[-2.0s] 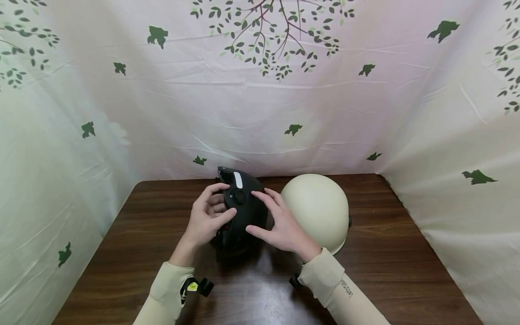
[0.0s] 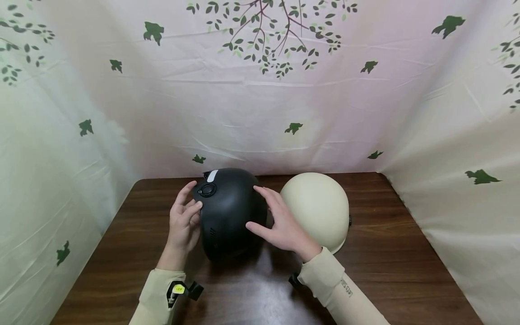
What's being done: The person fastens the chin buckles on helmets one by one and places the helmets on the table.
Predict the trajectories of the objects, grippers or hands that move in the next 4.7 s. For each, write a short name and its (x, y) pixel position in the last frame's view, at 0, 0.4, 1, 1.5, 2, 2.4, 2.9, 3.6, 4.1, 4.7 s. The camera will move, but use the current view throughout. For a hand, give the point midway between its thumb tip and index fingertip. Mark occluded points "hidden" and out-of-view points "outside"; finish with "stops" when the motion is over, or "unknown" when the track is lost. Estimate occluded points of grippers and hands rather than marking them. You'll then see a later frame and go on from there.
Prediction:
left hand: (200, 192) (196, 193) (195, 194) (194, 194) (193, 195) (194, 198) (194, 200) (194, 202) (194, 205) (199, 206)

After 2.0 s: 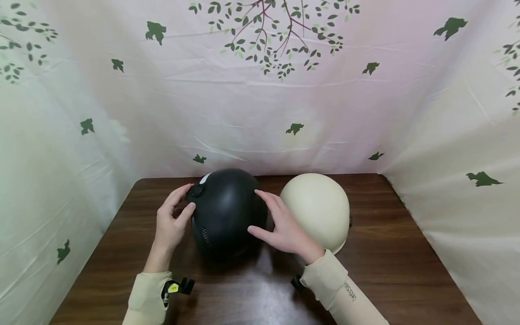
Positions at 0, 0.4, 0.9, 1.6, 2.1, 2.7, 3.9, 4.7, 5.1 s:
left hand: (194, 195) (195, 197) (195, 200) (195, 202) (195, 204) (200, 206) (206, 209) (227, 214) (228, 210)

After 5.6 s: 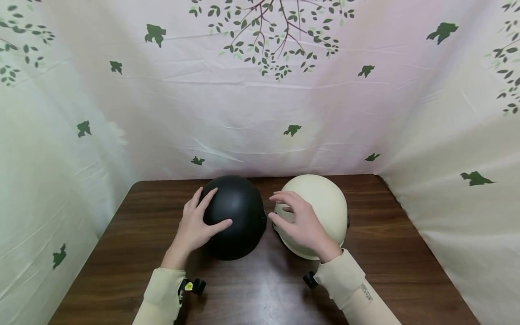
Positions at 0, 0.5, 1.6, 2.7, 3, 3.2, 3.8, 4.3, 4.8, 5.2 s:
left hand: (226, 206) (225, 205) (287, 228) (292, 225) (293, 224) (293, 224) (291, 222) (290, 218) (287, 214) (287, 213)
right hand: (274, 209) (295, 201) (320, 203) (321, 202) (321, 203) (325, 202) (331, 198) (337, 195) (343, 193) (343, 191)

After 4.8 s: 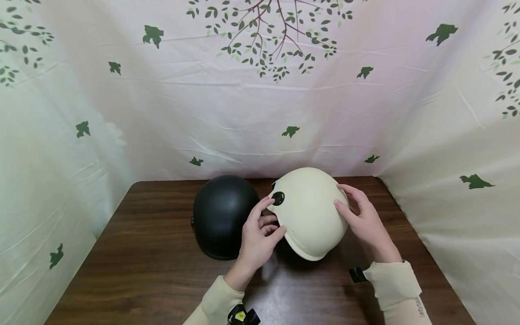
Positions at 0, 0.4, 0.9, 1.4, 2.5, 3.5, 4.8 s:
cream helmet: (309, 213) (308, 213) (310, 212) (312, 212) (315, 209) (320, 214) (312, 217)
left hand: (284, 215) (284, 214) (286, 215) (289, 212) (297, 206) (288, 207) (280, 210)

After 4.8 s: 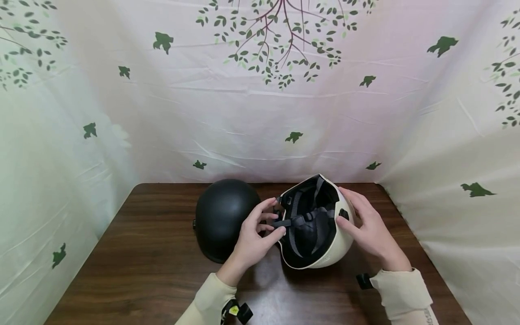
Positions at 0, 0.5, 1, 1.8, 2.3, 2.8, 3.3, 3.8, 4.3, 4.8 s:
right hand: (343, 204) (353, 200) (360, 197) (356, 205) (356, 202) (354, 196) (319, 203) (298, 218) (303, 222) (314, 220)

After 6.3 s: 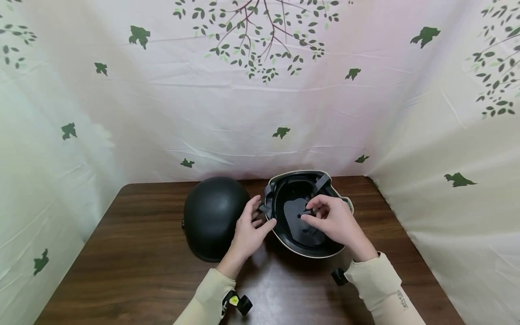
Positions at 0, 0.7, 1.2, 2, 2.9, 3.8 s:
left hand: (271, 207) (262, 195) (261, 192) (265, 195) (277, 200) (279, 201)

